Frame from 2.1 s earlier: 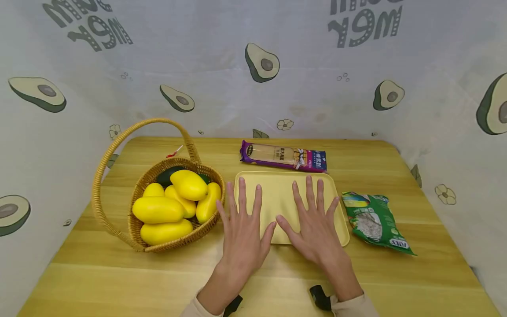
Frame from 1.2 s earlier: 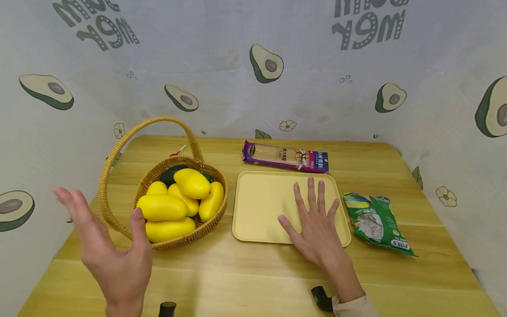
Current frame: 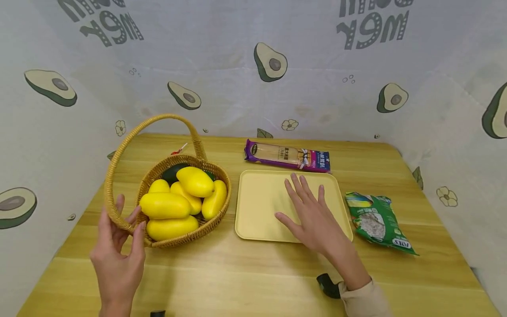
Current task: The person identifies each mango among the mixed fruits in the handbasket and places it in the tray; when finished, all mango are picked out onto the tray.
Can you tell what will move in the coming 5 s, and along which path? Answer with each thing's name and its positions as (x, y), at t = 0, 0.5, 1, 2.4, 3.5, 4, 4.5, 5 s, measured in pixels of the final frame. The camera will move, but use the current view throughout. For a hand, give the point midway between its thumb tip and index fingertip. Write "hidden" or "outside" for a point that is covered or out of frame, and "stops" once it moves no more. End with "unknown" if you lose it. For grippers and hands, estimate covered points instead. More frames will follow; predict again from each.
yellow mango: (196, 181) (196, 181) (194, 182) (213, 172) (264, 183) stops
right hand: (290, 198) (245, 183) (220, 180) (228, 169) (279, 178) (277, 180) (277, 177) (275, 169)

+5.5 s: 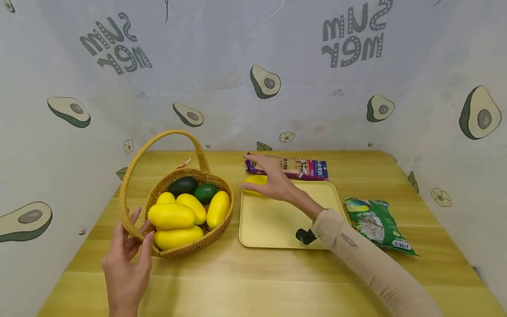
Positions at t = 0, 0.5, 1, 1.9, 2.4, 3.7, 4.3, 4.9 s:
yellow mango: (171, 216) (171, 216) (171, 216) (171, 214) (171, 215) (209, 203) (239, 196) (259, 197)
right hand: (251, 172) (221, 202) (198, 196) (182, 205) (177, 211) (217, 202) (250, 194) (271, 198)

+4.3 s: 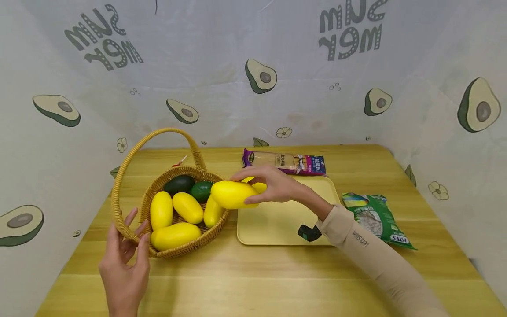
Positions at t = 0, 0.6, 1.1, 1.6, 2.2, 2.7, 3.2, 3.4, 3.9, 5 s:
yellow mango: (234, 195) (255, 195) (256, 198) (256, 202) (257, 202) (259, 201) (260, 201) (259, 201) (258, 200) (260, 196)
right hand: (246, 193) (268, 195) (270, 198) (269, 200) (269, 201) (271, 201) (272, 200) (272, 200) (271, 199) (265, 192)

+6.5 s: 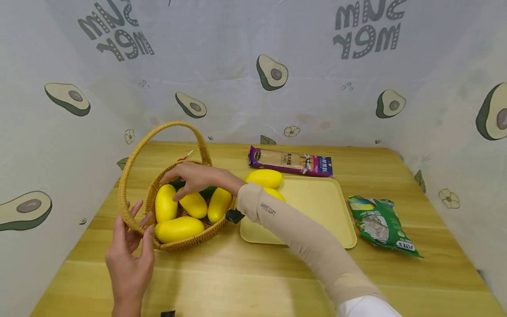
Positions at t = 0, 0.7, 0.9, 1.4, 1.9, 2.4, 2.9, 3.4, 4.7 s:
yellow mango: (166, 203) (166, 203) (166, 204) (166, 204) (166, 203) (167, 204) (168, 205) (169, 201) (250, 206)
right hand: (175, 194) (174, 193) (174, 193) (174, 193) (172, 191) (173, 196) (172, 200) (182, 195) (266, 203)

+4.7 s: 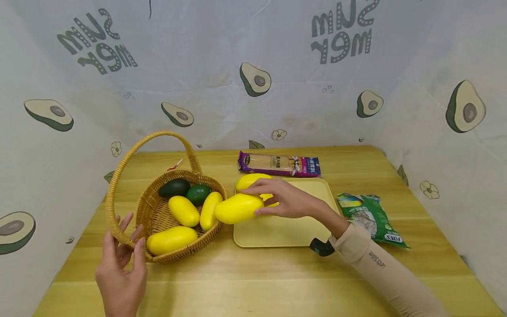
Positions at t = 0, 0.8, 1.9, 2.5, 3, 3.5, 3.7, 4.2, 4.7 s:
yellow mango: (239, 209) (256, 223) (257, 226) (258, 225) (258, 226) (258, 227) stops
right hand: (256, 206) (274, 223) (275, 227) (276, 226) (277, 225) (277, 227) (278, 226) (267, 219) (218, 232)

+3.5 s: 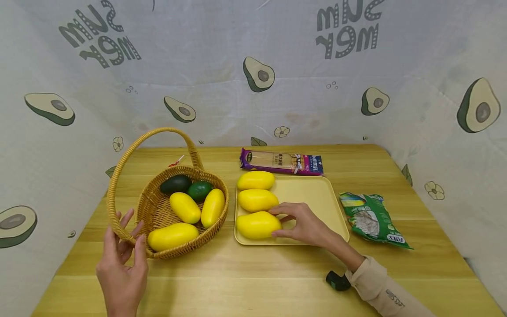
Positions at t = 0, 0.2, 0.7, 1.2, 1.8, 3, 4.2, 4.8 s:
yellow mango: (185, 208) (185, 208) (185, 208) (185, 208) (185, 208) (165, 211) (173, 213) (208, 194)
yellow mango: (213, 208) (213, 208) (213, 208) (213, 208) (205, 217) (207, 210) stops
right hand: (279, 225) (280, 224) (269, 217) (219, 229) (203, 226) (165, 200) (169, 211) (214, 191)

